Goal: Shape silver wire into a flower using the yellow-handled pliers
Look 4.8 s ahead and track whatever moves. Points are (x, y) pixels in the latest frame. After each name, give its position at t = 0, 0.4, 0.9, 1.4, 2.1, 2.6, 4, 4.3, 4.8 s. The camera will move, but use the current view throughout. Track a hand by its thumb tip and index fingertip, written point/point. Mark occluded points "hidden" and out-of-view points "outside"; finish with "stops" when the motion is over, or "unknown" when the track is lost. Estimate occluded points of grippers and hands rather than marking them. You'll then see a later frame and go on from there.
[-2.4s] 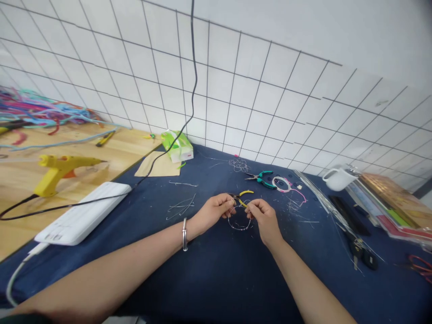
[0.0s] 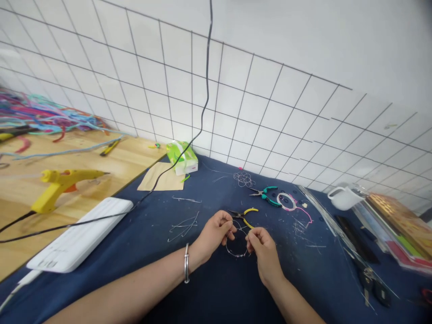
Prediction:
silver wire flower ring: (238, 242) (233, 243) (230, 240) (229, 233) (228, 235) (228, 235) (232, 237) stops
short silver wire piece: (186, 200) (186, 200) (186, 200) (191, 198) (192, 198) (192, 197) (233, 221) (229, 225) (228, 224)
left hand: (233, 222)/(232, 221) (225, 226)/(227, 226) (197, 191)/(198, 192) (184, 198)/(185, 198) (184, 197)/(185, 198) (184, 198)/(186, 199) (224, 220)/(230, 223) (226, 220)/(229, 219) (218, 230)/(217, 233)
right hand: (252, 234)/(250, 237) (245, 235)/(245, 238) (240, 227)/(239, 231) (238, 223)/(238, 227) (236, 225)/(236, 228) (237, 226)/(236, 229) (241, 227)/(241, 213) (239, 232)/(234, 228) (241, 225)/(235, 226)

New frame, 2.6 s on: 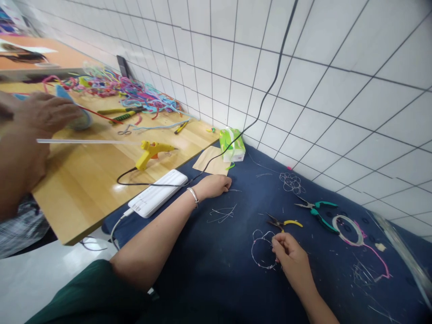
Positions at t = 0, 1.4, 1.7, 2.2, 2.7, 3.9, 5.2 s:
silver wire flower ring: (264, 249) (270, 258) (270, 258) (270, 258) (270, 258) (275, 249) (287, 249)
short silver wire piece: (234, 190) (274, 238) (268, 239) (266, 235) (268, 238) (273, 234) (286, 232)
left hand: (227, 189)/(228, 190) (263, 232)/(269, 237) (266, 234)/(269, 232) (253, 237)/(251, 239) (259, 233)/(258, 235) (264, 230)/(265, 231) (275, 235)/(270, 236)
right hand: (275, 242)/(273, 244) (282, 249)/(285, 232) (277, 251)/(271, 242) (281, 245)/(274, 242) (284, 248)/(278, 254) (286, 245)/(279, 245) (297, 247)/(289, 243)

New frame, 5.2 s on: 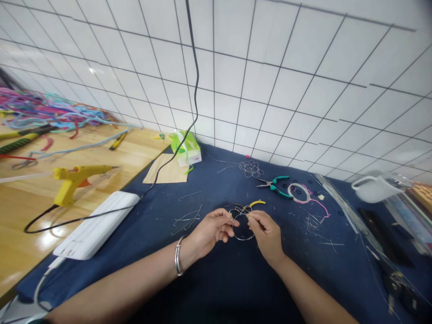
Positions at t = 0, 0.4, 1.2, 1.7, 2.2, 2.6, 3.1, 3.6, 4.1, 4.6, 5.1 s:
left hand: (233, 217)/(231, 220) (234, 219)/(232, 222) (232, 213)/(232, 219) (234, 216)/(233, 221) (239, 223)/(238, 223) (243, 235)/(242, 236) (234, 221)/(234, 226) (233, 221)/(235, 227) (237, 230)/(235, 225) (235, 225)/(235, 225) (237, 224)/(235, 216)
right hand: (253, 220)/(247, 219) (253, 218)/(249, 218) (249, 221)/(244, 222) (252, 218)/(246, 219) (257, 215)/(251, 214) (259, 212)/(253, 211) (256, 213)/(251, 212) (251, 218)/(246, 217) (257, 212)/(253, 210) (254, 216)/(249, 213) (254, 218)/(248, 215)

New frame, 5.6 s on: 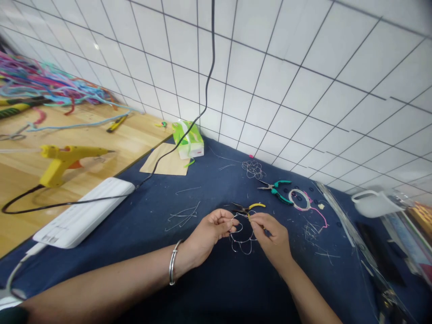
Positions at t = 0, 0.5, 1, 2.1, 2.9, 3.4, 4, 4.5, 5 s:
silver wire flower ring: (242, 234) (242, 238) (240, 236) (239, 235) (229, 244) (228, 243) (228, 240) (229, 240) (231, 242)
short silver wire piece: (242, 215) (242, 222) (237, 225) (240, 226) (242, 221) (241, 222) (236, 225) stops
right hand: (255, 225)/(249, 224) (249, 225)/(244, 229) (249, 226)/(242, 227) (252, 228)/(249, 233) (256, 227)/(252, 234) (252, 233)/(247, 229) (247, 241)/(240, 233) (247, 232)/(242, 224) (247, 228)/(246, 223)

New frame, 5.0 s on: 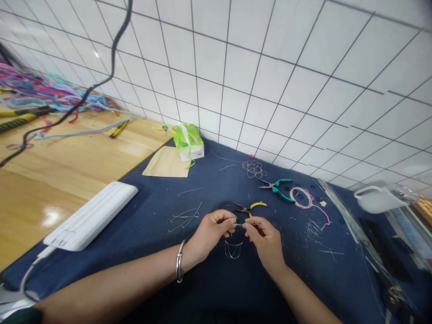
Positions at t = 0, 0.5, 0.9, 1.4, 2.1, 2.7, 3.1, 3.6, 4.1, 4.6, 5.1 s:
silver wire flower ring: (233, 241) (233, 242) (233, 243) (233, 243) (233, 243) (232, 248) stops
left hand: (235, 220)/(237, 222) (236, 217)/(240, 224) (235, 218)/(238, 223) (235, 217)/(238, 222) (236, 218)/(239, 224) (238, 221)/(240, 228) (239, 221)/(240, 230) (240, 222)/(241, 231) (240, 226)/(243, 229) (242, 229)/(243, 230) (240, 225)/(240, 228)
right hand: (248, 226)/(247, 222) (249, 225)/(244, 225) (250, 228)/(246, 230) (248, 230)/(243, 230) (258, 224)/(253, 227) (252, 227)/(245, 224) (251, 229)/(245, 225) (247, 231)/(240, 229) (249, 227)/(243, 227) (250, 226)/(244, 224) (242, 235)/(240, 224)

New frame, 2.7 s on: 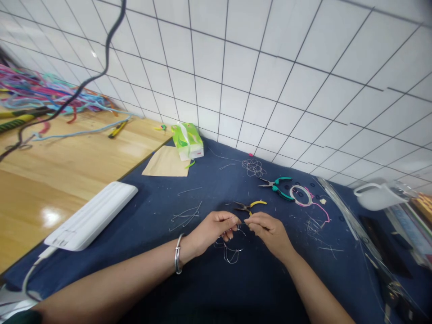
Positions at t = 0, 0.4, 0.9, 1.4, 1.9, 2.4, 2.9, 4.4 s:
silver wire flower ring: (232, 246) (232, 246) (232, 248) (231, 250) (231, 250) (232, 248) (232, 248) (227, 234)
short silver wire piece: (241, 226) (242, 225) (240, 227) (241, 228) (242, 228) (241, 227) (240, 227) (238, 206)
left hand: (238, 219)/(240, 226) (239, 219)/(240, 228) (240, 220)/(241, 229) (240, 224)/(243, 227) (242, 227)/(243, 228) (240, 223)/(240, 226) (240, 226)/(239, 226) (231, 214)/(231, 213)
right hand: (252, 225)/(245, 222) (251, 227)/(245, 223) (247, 229)/(240, 227) (249, 225)/(243, 225) (250, 224)/(244, 223) (243, 233)/(241, 222) (241, 233)/(240, 229) (249, 216)/(248, 204)

